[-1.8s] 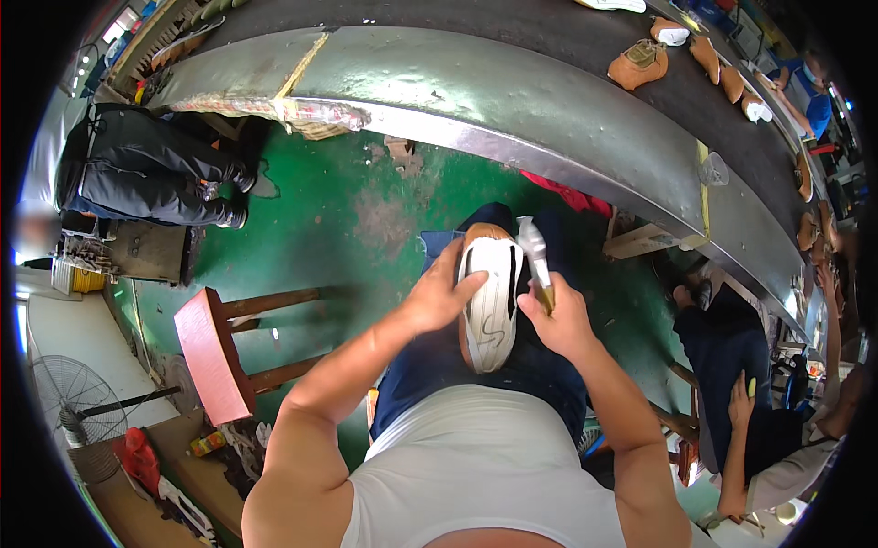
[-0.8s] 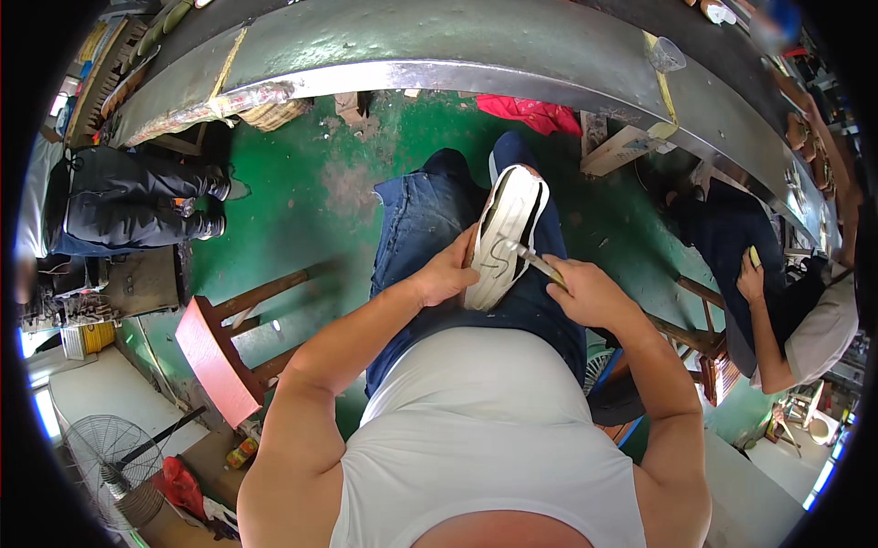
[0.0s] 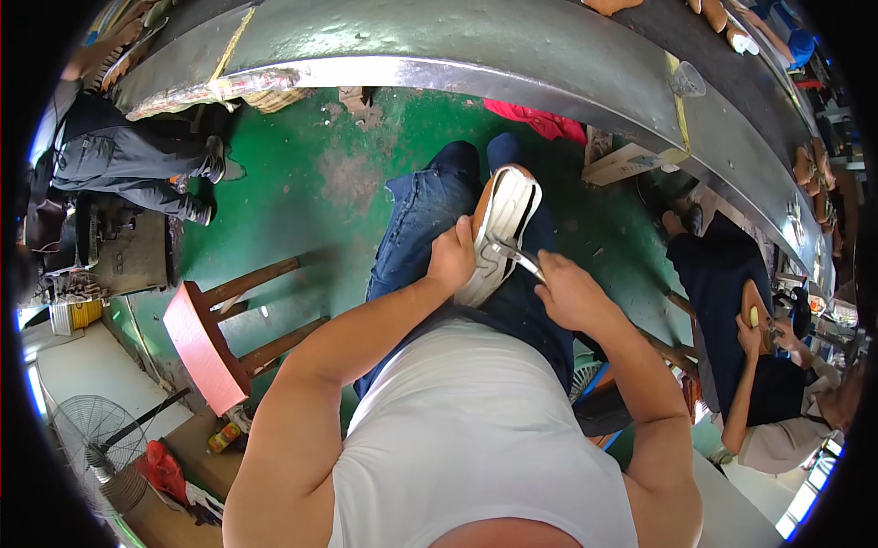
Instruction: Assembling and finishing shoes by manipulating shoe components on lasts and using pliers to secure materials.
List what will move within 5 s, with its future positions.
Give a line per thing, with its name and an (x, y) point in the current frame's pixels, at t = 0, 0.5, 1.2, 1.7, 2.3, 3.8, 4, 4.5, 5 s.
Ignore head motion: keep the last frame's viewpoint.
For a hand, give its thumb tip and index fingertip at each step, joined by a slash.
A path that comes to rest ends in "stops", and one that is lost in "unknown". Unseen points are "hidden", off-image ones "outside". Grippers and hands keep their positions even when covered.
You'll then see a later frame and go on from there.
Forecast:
metal lasting pliers: (519, 258) (534, 234) (532, 251) (549, 226) (563, 224) (515, 247) (518, 248) (540, 211) (531, 281)
tan shoe on last: (498, 236) (501, 235) (506, 238) (482, 231) (473, 222) (492, 248) stops
left hand: (467, 217)/(474, 219) (490, 242)/(498, 205) (495, 246)/(484, 217) (467, 265)/(489, 220) (413, 255)/(433, 214) (496, 211)/(497, 207) (503, 214)/(500, 208) (519, 222)/(511, 216) (524, 225)/(510, 217)
right hand: (534, 285)/(538, 254) (544, 258)/(550, 254) (535, 273)/(542, 273) (575, 247)/(574, 214) (565, 249)/(549, 251) (513, 275)/(520, 283) (513, 278)/(509, 287) (555, 229)/(552, 249) (555, 301)/(551, 278)

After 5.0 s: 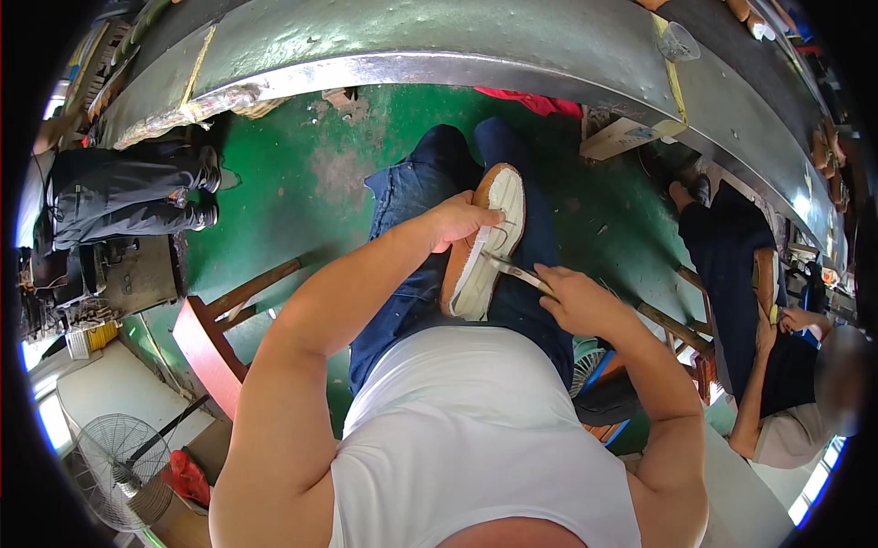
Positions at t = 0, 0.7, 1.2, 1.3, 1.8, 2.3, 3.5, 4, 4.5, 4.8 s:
metal lasting pliers: (520, 274) (507, 276) (509, 310) (510, 309) (525, 271) (719, 121) (727, 101) (721, 93) stops
tan shoe on last: (483, 242) (481, 244) (494, 245) (495, 246) (494, 244) (422, 114) outside stops
left hand: (509, 216)/(497, 206) (493, 235)/(492, 206) (497, 247)/(479, 201) (489, 263)/(468, 210) (483, 295)/(456, 226) (376, 177)/(390, 106) outside outside outside outside
right hand: (547, 294)/(542, 269) (521, 294)/(521, 282) (538, 330)/(540, 318) (538, 331)/(537, 319) (536, 305)/(543, 306) (710, 130)/(719, 129) (726, 113)/(743, 113) stops

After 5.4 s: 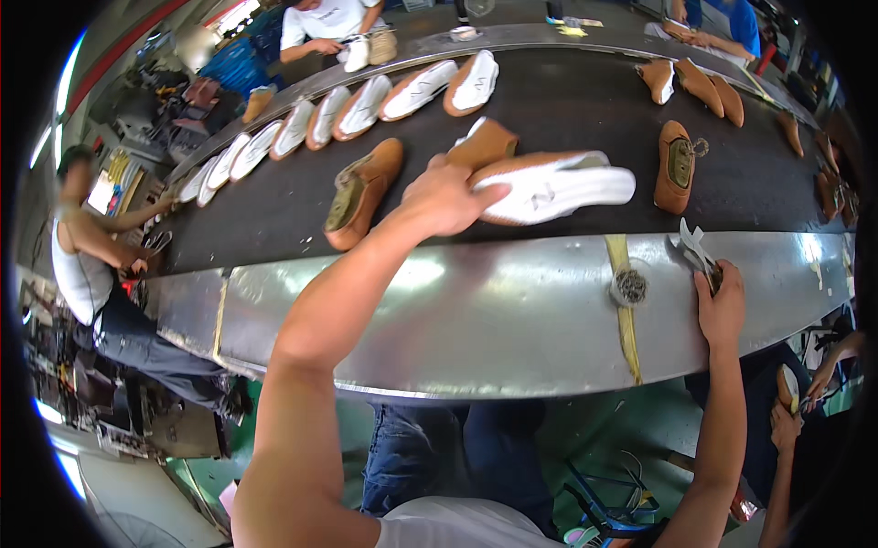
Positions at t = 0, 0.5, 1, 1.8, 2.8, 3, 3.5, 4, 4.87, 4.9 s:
metal lasting pliers: (698, 255) (642, 370) (517, 499) (457, 495) (460, 461) (488, 452) (513, 454) (531, 464) (510, 428) (506, 428)
tan shoe on last: (549, 189) (387, 365) (400, 392) (429, 500) (440, 486) (448, 475) (472, 472) (470, 469) (461, 495) (461, 499)
tan shoe on last: (477, 148) (340, 277) (322, 315) stops
left hand: (506, 190)/(469, 187) (357, 391)/(321, 343) (443, 354)/(429, 296) (427, 475)/(420, 438) (433, 459)/(427, 428) (435, 471)/(430, 444) (457, 484)/(460, 443) (472, 490)/(454, 452) (479, 465)/(474, 436) (478, 469)/(474, 439)
right hand: (703, 276)/(720, 263) (636, 394)/(657, 374) (507, 527)/(506, 507) (466, 525)/(460, 515) (462, 491)/(478, 478) (471, 488)/(495, 467) (505, 485)/(518, 464) (535, 495)/(540, 469) (506, 459)/(517, 453) (502, 458)/(513, 453)

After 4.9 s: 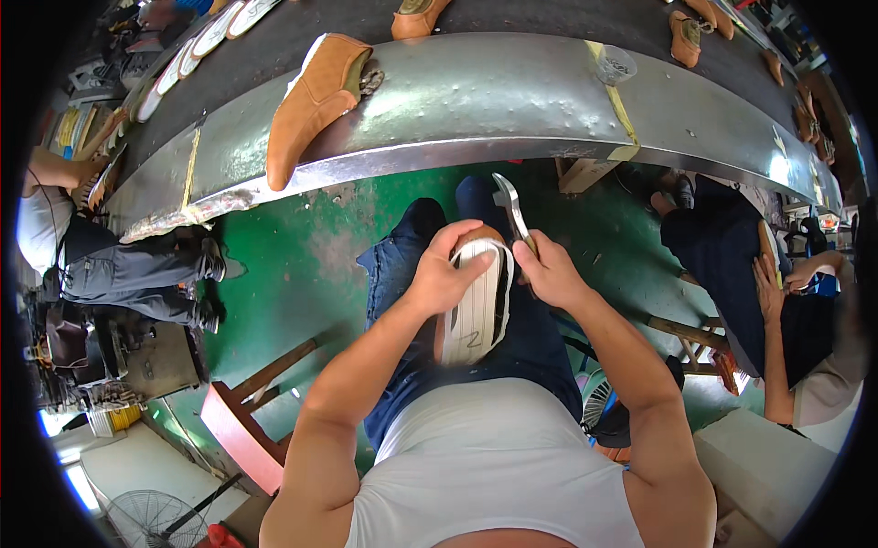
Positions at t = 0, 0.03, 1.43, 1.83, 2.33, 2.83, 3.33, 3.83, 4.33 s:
metal lasting pliers: (516, 216) (513, 213) (519, 270) (497, 319) (480, 324) (493, 325) (495, 326) (513, 292) (496, 268)
tan shoe on last: (473, 297) (475, 300) (474, 296) (485, 292) (484, 294) (490, 289) stops
left hand: (488, 258)/(479, 226) (489, 261)/(481, 227) (476, 296)/(462, 251) (480, 342)/(447, 289) (484, 347)/(456, 288) (485, 341)/(443, 292) (441, 291)/(446, 282) (472, 307)/(474, 270) (476, 325)/(465, 280)
right hand: (517, 248)/(523, 252) (514, 243)/(520, 249) (525, 297)/(530, 301) (531, 328)/(521, 299) (507, 341)/(507, 330) (528, 344)/(524, 330) (520, 341)/(516, 323) (534, 314)/(537, 303) (507, 295)/(522, 289)

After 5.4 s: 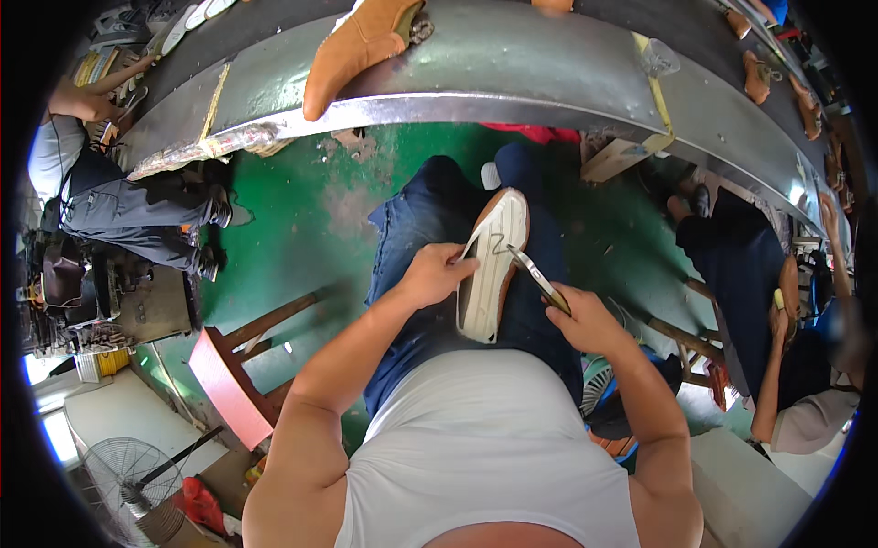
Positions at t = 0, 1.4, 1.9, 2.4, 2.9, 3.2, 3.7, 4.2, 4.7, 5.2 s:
metal lasting pliers: (538, 277) (503, 260) (544, 260) (535, 244) (498, 290) (501, 294) (499, 310) (512, 321) (530, 313) (556, 255)
tan shoe on last: (491, 264) (486, 263) (487, 267) (485, 266) (490, 270) (481, 267) (486, 265) (495, 266) (493, 267) (469, 222)
left hand: (480, 257)/(477, 262) (480, 234)/(489, 228) (495, 232)/(496, 233) (499, 244)/(497, 236) (503, 249)/(497, 244) (481, 252)/(487, 234) (491, 258)/(477, 239) (493, 293)/(474, 253) (496, 316)/(466, 251) (441, 265)/(447, 202)
right hand: (549, 308)/(547, 290) (502, 287)/(504, 301) (546, 275)/(540, 290) (540, 272)/(549, 281) (533, 311)/(536, 294) (512, 306)/(516, 302) (526, 326)/(528, 317) (544, 339)/(542, 329) (547, 332)/(554, 328) (552, 274)/(549, 289)

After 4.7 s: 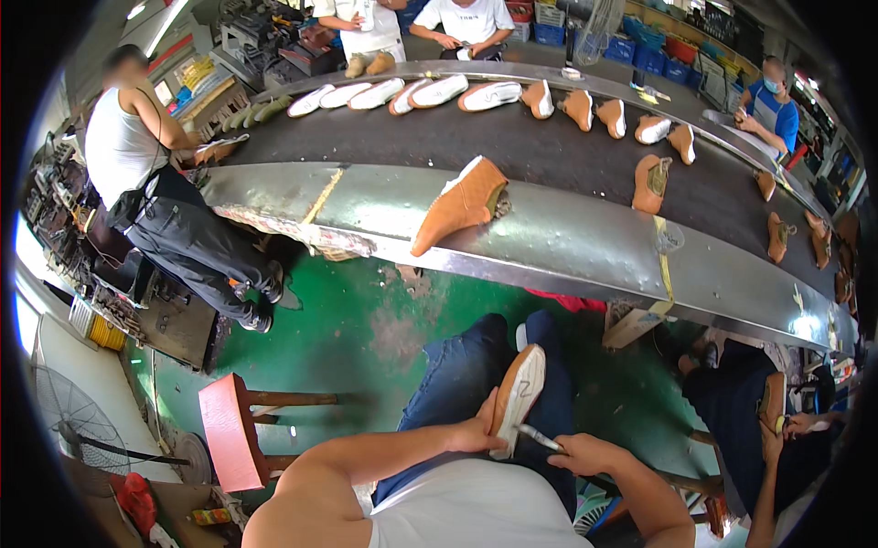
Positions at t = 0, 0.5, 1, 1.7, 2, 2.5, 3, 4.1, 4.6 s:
metal lasting pliers: (540, 438) (569, 395) (548, 385) (552, 383) (552, 382) (552, 379) (552, 377) (578, 405) (572, 394)
tan shoe on last: (516, 400) (509, 355) (600, 153) (608, 169) stops
tan shoe on last: (461, 203) (461, 203) (461, 203) (461, 203) (461, 203) (461, 203) (461, 203) (505, 373) (500, 378)
tan shoe on last: (538, 99) (538, 99) (538, 99) (552, 97) (538, 104) (520, 111) (392, 172) (374, 199) (374, 199)
tan shoe on last: (490, 96) (490, 96) (490, 96) (490, 96) (490, 96) (502, 96) (369, 155) (344, 189) (344, 189)
left hand: (510, 439)/(496, 384) (484, 380)/(495, 339) (592, 166)/(604, 145) (557, 105)/(533, 112) (519, 108)/(502, 100) (502, 114)/(481, 117) (361, 182)/(346, 189) (485, 406)/(470, 367) (534, 340)/(530, 321)
right hand: (552, 454)/(558, 453) (564, 410)/(559, 423) (553, 396)/(543, 409) (553, 361)/(540, 377) (544, 337)/(537, 357) (548, 363)/(540, 381) (552, 385)/(542, 400) (565, 419)/(561, 424) (558, 421)/(557, 412)

